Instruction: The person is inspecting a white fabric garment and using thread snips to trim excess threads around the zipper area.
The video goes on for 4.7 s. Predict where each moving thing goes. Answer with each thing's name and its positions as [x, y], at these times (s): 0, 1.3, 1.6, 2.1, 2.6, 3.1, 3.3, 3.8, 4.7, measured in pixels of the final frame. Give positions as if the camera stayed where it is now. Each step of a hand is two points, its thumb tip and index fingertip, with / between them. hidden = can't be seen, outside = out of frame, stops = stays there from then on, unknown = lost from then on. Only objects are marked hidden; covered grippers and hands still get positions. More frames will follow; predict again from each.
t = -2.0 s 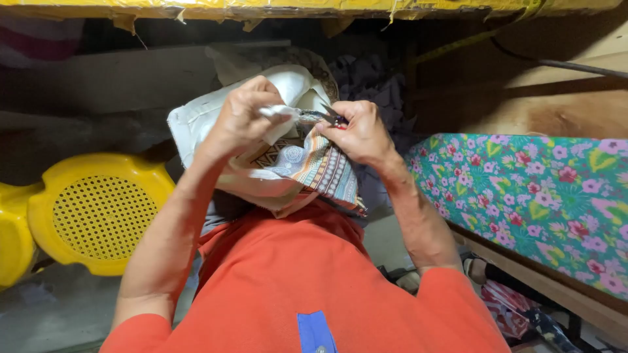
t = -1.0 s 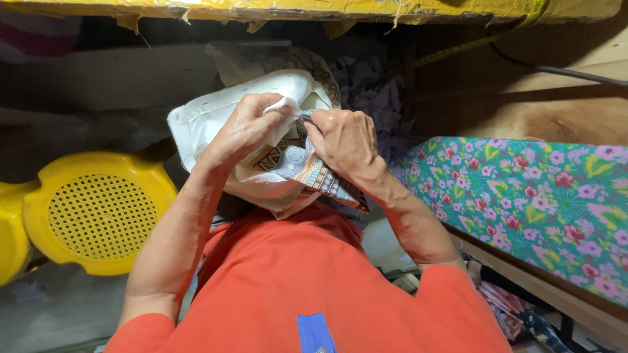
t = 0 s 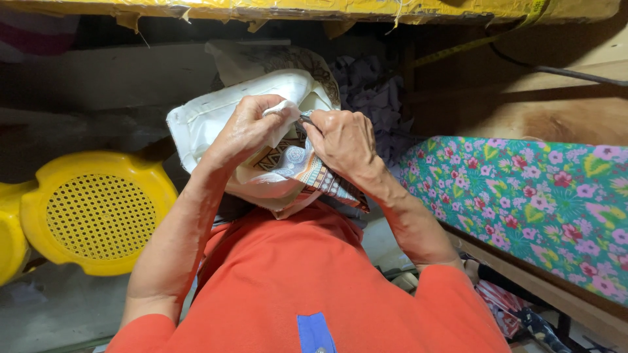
thread snips with red and blue handles: [308, 121] [314, 122] [314, 122] [312, 122] [327, 119] [341, 113] [340, 115] [313, 125] [312, 125]
left hand: [290, 116]/[298, 120] [290, 125]/[299, 128] [288, 127]/[298, 130] [289, 127]/[297, 130] [290, 122]/[296, 127] [283, 126]/[291, 129] [281, 126]/[293, 128] [286, 125]/[294, 125] [292, 123]/[297, 124]
right hand: [306, 122]/[322, 136] [308, 127]/[322, 134] [306, 126]/[328, 136] [305, 128]/[329, 138] [307, 126]/[320, 105] [325, 124]/[330, 125] [322, 120]/[327, 110] [304, 130]/[328, 142] [304, 127]/[327, 140]

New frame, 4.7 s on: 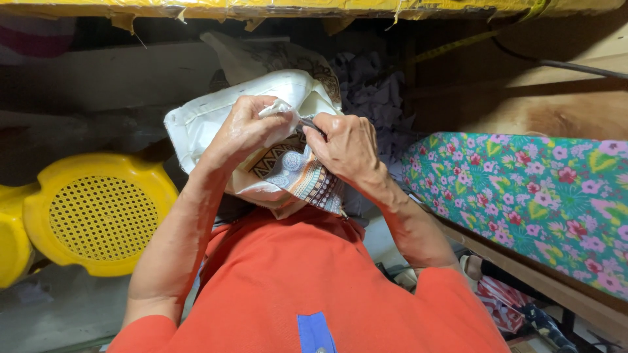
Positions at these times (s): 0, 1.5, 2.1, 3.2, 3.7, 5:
thread snips with red and blue handles: [312, 126] [312, 125] [333, 117] [305, 122] [306, 122] [326, 118]
left hand: [292, 123]/[297, 124] [294, 117]/[298, 118] [282, 114]/[287, 118] [288, 120]/[292, 122] [287, 119]/[295, 118] [288, 109]/[296, 109]
right hand: [304, 127]/[328, 141] [304, 124]/[329, 141] [318, 126]/[326, 129] [304, 127]/[323, 141] [303, 127]/[324, 139] [314, 126]/[321, 127]

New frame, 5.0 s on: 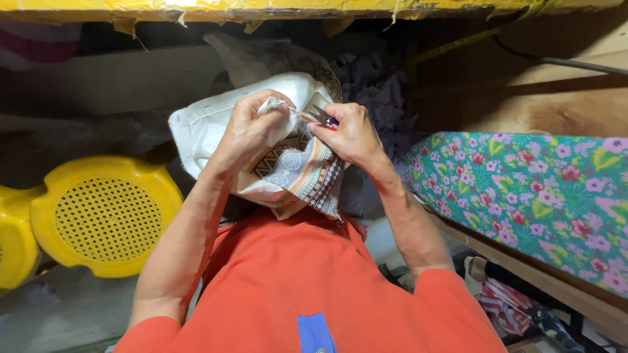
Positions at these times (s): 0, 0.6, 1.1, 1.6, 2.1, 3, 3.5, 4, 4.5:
thread snips with red and blue handles: [325, 119] [307, 120] [308, 118] [324, 117] [310, 121] [311, 120] [325, 124] [315, 125] [310, 119]
right hand: [314, 126]/[320, 127] [300, 122]/[325, 140] [305, 121]/[323, 135] [311, 123]/[319, 124] [302, 125]/[324, 140] [305, 121]/[326, 140] [315, 130]/[323, 128] [307, 130]/[321, 137] [306, 121]/[325, 141]

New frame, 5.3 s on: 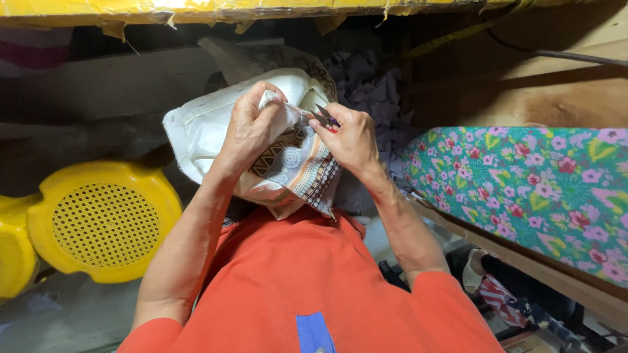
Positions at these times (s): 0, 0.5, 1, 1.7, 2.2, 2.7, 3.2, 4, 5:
white garment with patterned panel: [272, 145] [269, 137] [271, 133] stops
thread snips with red and blue handles: [328, 121] [320, 169] [315, 170] [336, 139] [312, 138] [311, 140] [303, 135] [348, 127] [319, 146]
left hand: [283, 100]/[291, 104] [256, 154]/[243, 131] [290, 160]/[291, 151] [286, 140]/[290, 143] [282, 148]/[285, 143] [291, 151]/[292, 142] [290, 142]/[295, 138] [282, 148]/[286, 142] [293, 143]/[289, 143]
right hand: [315, 123]/[318, 119] [302, 164]/[313, 162] [298, 170]/[304, 161] [314, 134]/[319, 133] [301, 141]/[302, 138] [286, 146]/[297, 141] [284, 134]/[285, 132] [316, 132]/[320, 114] [297, 149]/[299, 149]

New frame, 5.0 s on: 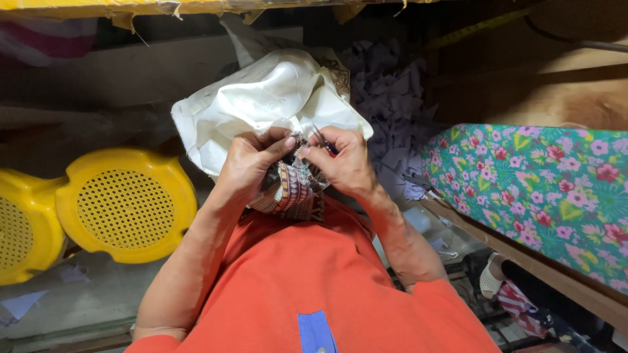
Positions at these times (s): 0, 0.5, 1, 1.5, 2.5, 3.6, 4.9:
thread snips with red and blue handles: [326, 143] [332, 146] [310, 150] [308, 149] [304, 147] [304, 146] hidden
left hand: [299, 140]/[295, 139] [302, 141]/[295, 138] [292, 144]/[290, 141] [297, 125]/[276, 142] [280, 139]/[281, 139] [280, 139]/[281, 140] [291, 141]/[286, 143]
right hand: [303, 146]/[306, 146] [303, 145]/[307, 132] [297, 145]/[298, 151] [295, 166]/[297, 164] [293, 146]/[294, 158] [289, 144]/[292, 158] [287, 142]/[290, 159]

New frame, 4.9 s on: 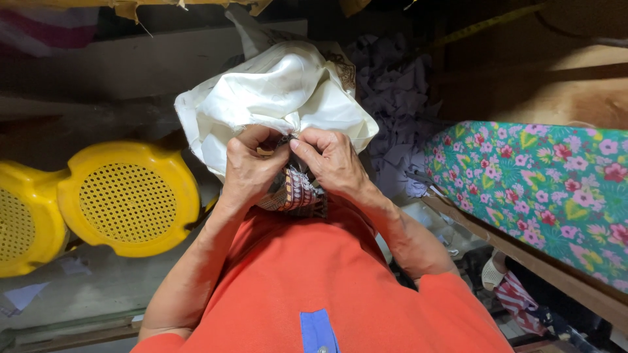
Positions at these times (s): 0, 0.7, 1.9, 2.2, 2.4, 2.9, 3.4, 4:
white garment with patterned panel: [280, 118] [278, 121] [278, 116] [276, 117] [277, 119] [276, 122] [273, 127] [271, 159]
thread snips with red and blue handles: hidden [313, 126] [310, 143] [299, 145] [306, 145] [297, 144] [313, 157] [338, 178]
left hand: [298, 138]/[292, 139] [286, 149]/[281, 131] [298, 156]/[299, 133] [292, 159]/[289, 139] [286, 160]/[279, 166] [293, 157]/[273, 171] [289, 159]/[287, 134] [309, 161]/[296, 140]
right hand: [294, 139]/[296, 156] [296, 129]/[292, 126] [295, 140]/[302, 141] [294, 146]/[298, 146] [293, 145]/[296, 144] [295, 146]/[297, 141] [296, 137]/[302, 140] [291, 202]/[304, 171]

